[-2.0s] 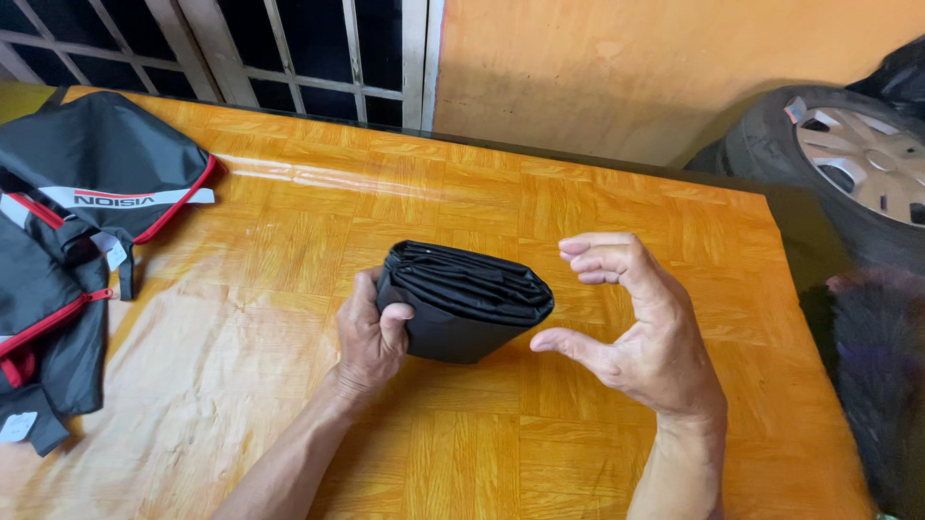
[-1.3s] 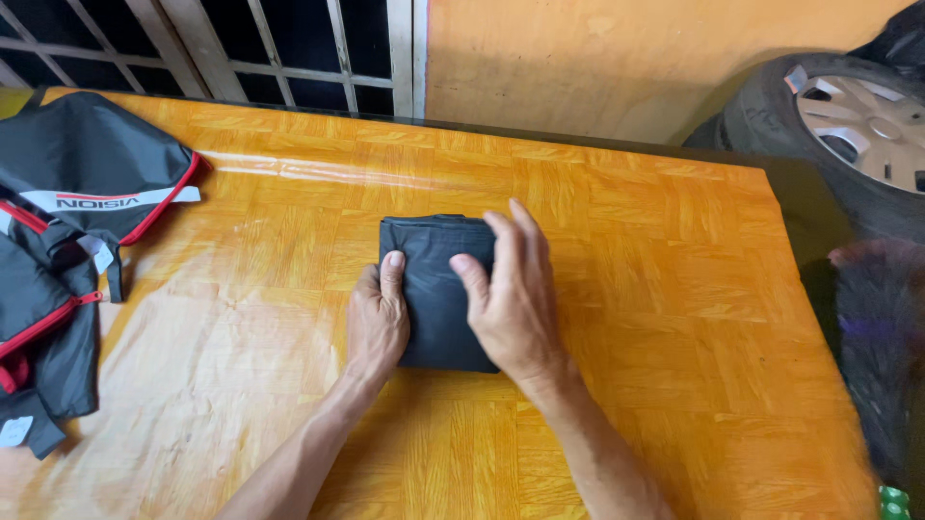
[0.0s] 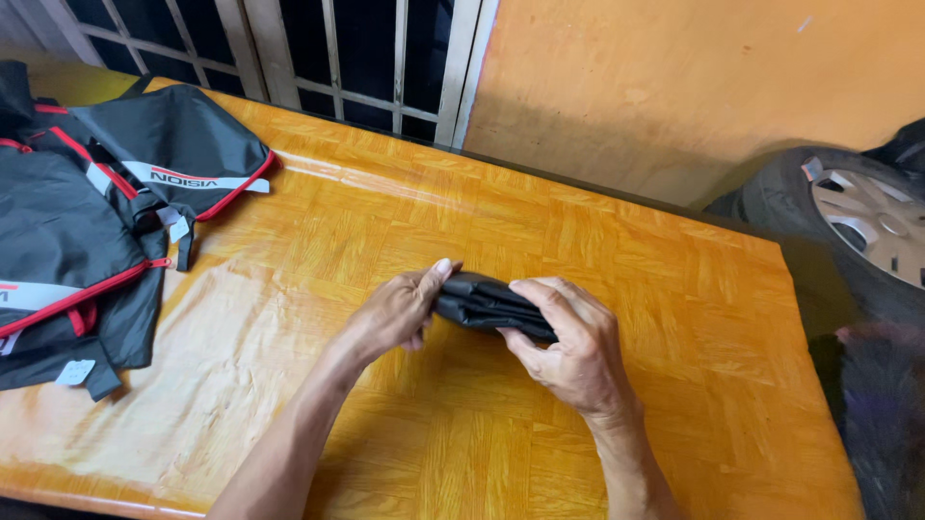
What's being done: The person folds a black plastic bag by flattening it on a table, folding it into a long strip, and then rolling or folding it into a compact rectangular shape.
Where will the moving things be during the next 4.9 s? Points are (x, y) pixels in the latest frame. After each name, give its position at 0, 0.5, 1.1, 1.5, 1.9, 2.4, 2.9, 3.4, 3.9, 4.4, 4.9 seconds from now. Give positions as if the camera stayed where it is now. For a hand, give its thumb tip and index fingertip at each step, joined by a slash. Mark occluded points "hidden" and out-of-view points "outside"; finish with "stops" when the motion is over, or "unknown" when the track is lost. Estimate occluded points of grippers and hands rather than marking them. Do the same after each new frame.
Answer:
folded black plastic bundle: (491, 306) (495, 313) (487, 296) (481, 329) (478, 334) (473, 327) (469, 334) (470, 330) (466, 325) (474, 326) (474, 325)
black VISION pouch with red zipper: (51, 238) (51, 238) (51, 238) (51, 238) (51, 238) (51, 238) (51, 238) (51, 238) (51, 238) (51, 238) outside
left hand: (449, 277)/(443, 294) (485, 306)/(458, 301) (521, 344)/(514, 300) (487, 298)/(455, 270) (451, 265)/(436, 293) (485, 321)/(484, 277) (490, 323)/(477, 282) (471, 268)/(459, 284) (299, 239)/(284, 234) (11, 277)/outside outside
right hand: (502, 330)/(507, 293) (518, 295)/(553, 271) (530, 279)/(532, 276) (515, 280)/(509, 280) (512, 258)/(513, 292) (485, 257)/(497, 292) (484, 260)/(498, 289) (488, 252)/(495, 282) (485, 254)/(496, 283) (490, 254)/(501, 290) (491, 253)/(501, 289)

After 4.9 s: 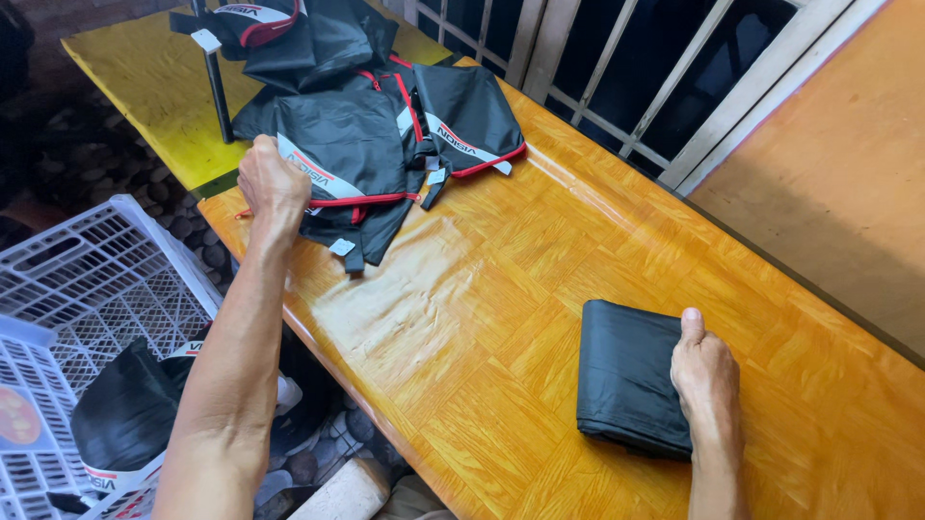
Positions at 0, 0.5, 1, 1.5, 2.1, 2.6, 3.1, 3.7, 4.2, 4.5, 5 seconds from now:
folded black plastic bundle: (637, 377) (637, 376) (641, 384) (655, 396) (694, 441) (757, 450) (788, 462) (717, 457) (730, 459) (804, 470) (830, 476)
black VISION pouch with red zipper: (341, 146) (373, 140) (570, 272) (538, 290) (587, 299) (642, 299) (688, 299) (670, 318) (705, 312) (699, 272) (726, 309)
left hand: (285, 167)/(276, 159) (370, 133)/(382, 101) (506, 269)/(519, 246) (589, 374)/(601, 350) (647, 338)/(650, 347) (694, 348)/(718, 355) (757, 367)/(790, 380) (732, 415)/(761, 387) (758, 376)/(772, 366) (748, 338)/(782, 342) (753, 384)/(811, 381)
right hand: (698, 318)/(684, 358) (698, 318)/(683, 361) (699, 327)/(688, 361) (714, 334)/(703, 370) (758, 369)/(734, 405) (826, 380)/(825, 413) (772, 373)/(821, 393) (726, 375)/(774, 394) (748, 426)/(782, 395) (805, 450)/(866, 418) (826, 455)/(885, 424)

